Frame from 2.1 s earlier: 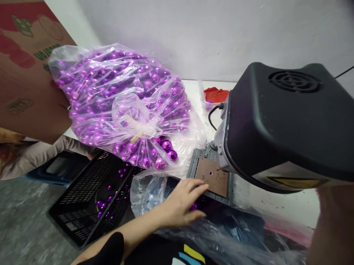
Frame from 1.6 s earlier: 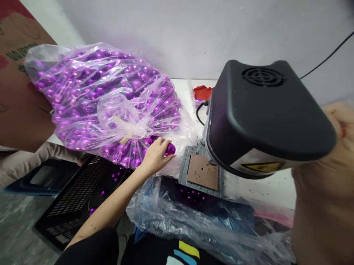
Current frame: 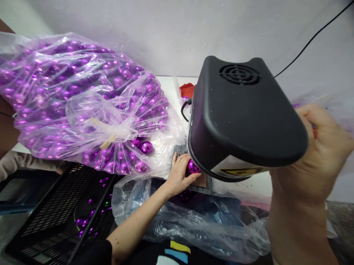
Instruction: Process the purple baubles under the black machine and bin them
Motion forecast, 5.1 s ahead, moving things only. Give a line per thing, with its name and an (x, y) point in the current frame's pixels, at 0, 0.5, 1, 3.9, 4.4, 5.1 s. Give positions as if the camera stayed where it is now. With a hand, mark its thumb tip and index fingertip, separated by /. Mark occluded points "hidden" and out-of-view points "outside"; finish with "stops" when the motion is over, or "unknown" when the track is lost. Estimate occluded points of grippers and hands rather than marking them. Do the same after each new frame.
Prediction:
shiny purple bauble: (147, 147) (147, 147) (147, 147) (149, 156) (155, 156) (175, 163)
red-handled drill press lever: (315, 132) (266, 206) (258, 207) hidden hidden (312, 127)
left hand: (200, 174)/(196, 158) (200, 174)/(198, 161) (200, 173)/(198, 161) (142, 161)/(155, 154) (155, 159)/(158, 151) (169, 157)/(178, 158)
right hand: (285, 110)/(269, 130) (250, 194)/(247, 192) (237, 196)/(234, 194) unknown

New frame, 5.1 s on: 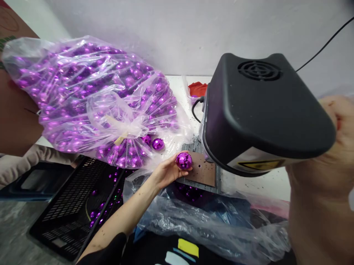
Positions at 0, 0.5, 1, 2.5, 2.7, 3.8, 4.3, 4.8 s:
shiny purple bauble: (184, 160) (197, 162) (201, 164) (202, 166) (202, 166) (203, 165) (194, 203) hidden
shiny purple bauble: (158, 144) (158, 144) (158, 144) (158, 144) (158, 144) (158, 144) (158, 144) (165, 145)
red-handled drill press lever: (339, 124) (338, 124) (339, 125) (307, 197) (278, 204) (335, 167) hidden hidden
left hand: (179, 155)/(188, 156) (202, 169)/(200, 155) (206, 170)/(205, 158) (210, 172)/(206, 163) (211, 172)/(206, 165) (210, 173)/(207, 160) (200, 215)/(206, 184) (173, 147)/(168, 140)
right hand: (306, 103)/(284, 119) (304, 104)/(286, 121) (302, 105)/(285, 121) (278, 181)/(272, 183) (257, 192)/(250, 184) (296, 161)/(284, 152) unknown

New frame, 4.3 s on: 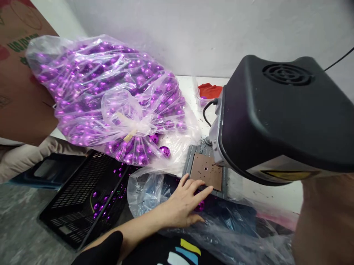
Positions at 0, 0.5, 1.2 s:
shiny purple bauble: (165, 152) (172, 145) (188, 156)
left hand: (205, 218)/(213, 187) (179, 147)/(175, 140) (186, 152)/(190, 148)

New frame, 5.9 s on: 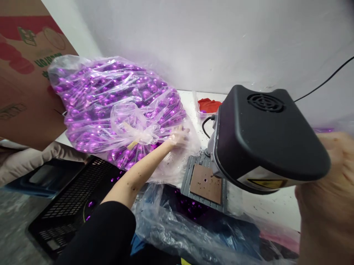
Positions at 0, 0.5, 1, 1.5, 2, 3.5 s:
shiny purple bauble: hidden (178, 156) (192, 176) (202, 173) (205, 176) (208, 179)
left hand: (186, 140)/(187, 133) (183, 161)/(182, 148) (198, 185)/(194, 166) (206, 177)/(204, 170) (210, 184)/(208, 172) (216, 188)/(214, 176)

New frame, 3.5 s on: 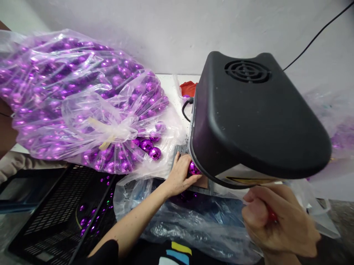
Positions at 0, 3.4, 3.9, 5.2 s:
shiny purple bauble: (155, 154) (162, 155) (184, 166) (194, 169)
red-handled drill press lever: (270, 213) hidden hidden (322, 177)
left hand: (202, 176)/(200, 163) (160, 149)/(166, 142) (190, 167)/(188, 159) (200, 176)/(196, 161)
right hand: (248, 195)/(247, 191) (297, 110)/(275, 123) (309, 107)/(278, 125) (288, 163)/(273, 156)

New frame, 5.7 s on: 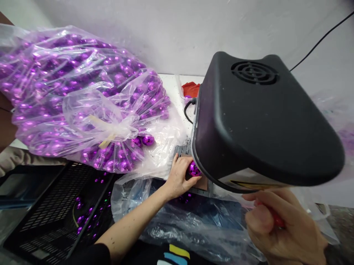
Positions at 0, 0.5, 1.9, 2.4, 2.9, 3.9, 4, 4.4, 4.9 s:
shiny purple bauble: (195, 169) (193, 170) (182, 217) hidden hidden hidden hidden hidden hidden
shiny purple bauble: (148, 140) (148, 140) (148, 140) (156, 141) (172, 164) (195, 168) stops
red-handled drill press lever: (273, 216) (256, 211) hidden hidden hidden hidden hidden hidden (296, 210)
left hand: (201, 177)/(200, 165) (202, 177)/(200, 168) (185, 228)/(192, 198) (157, 147)/(158, 136) (165, 157)/(175, 155) (199, 176)/(200, 164) (202, 175)/(202, 166) (202, 175)/(200, 161) (203, 176)/(202, 162)
right hand: (249, 202)/(247, 196) (241, 199)/(238, 194) unknown

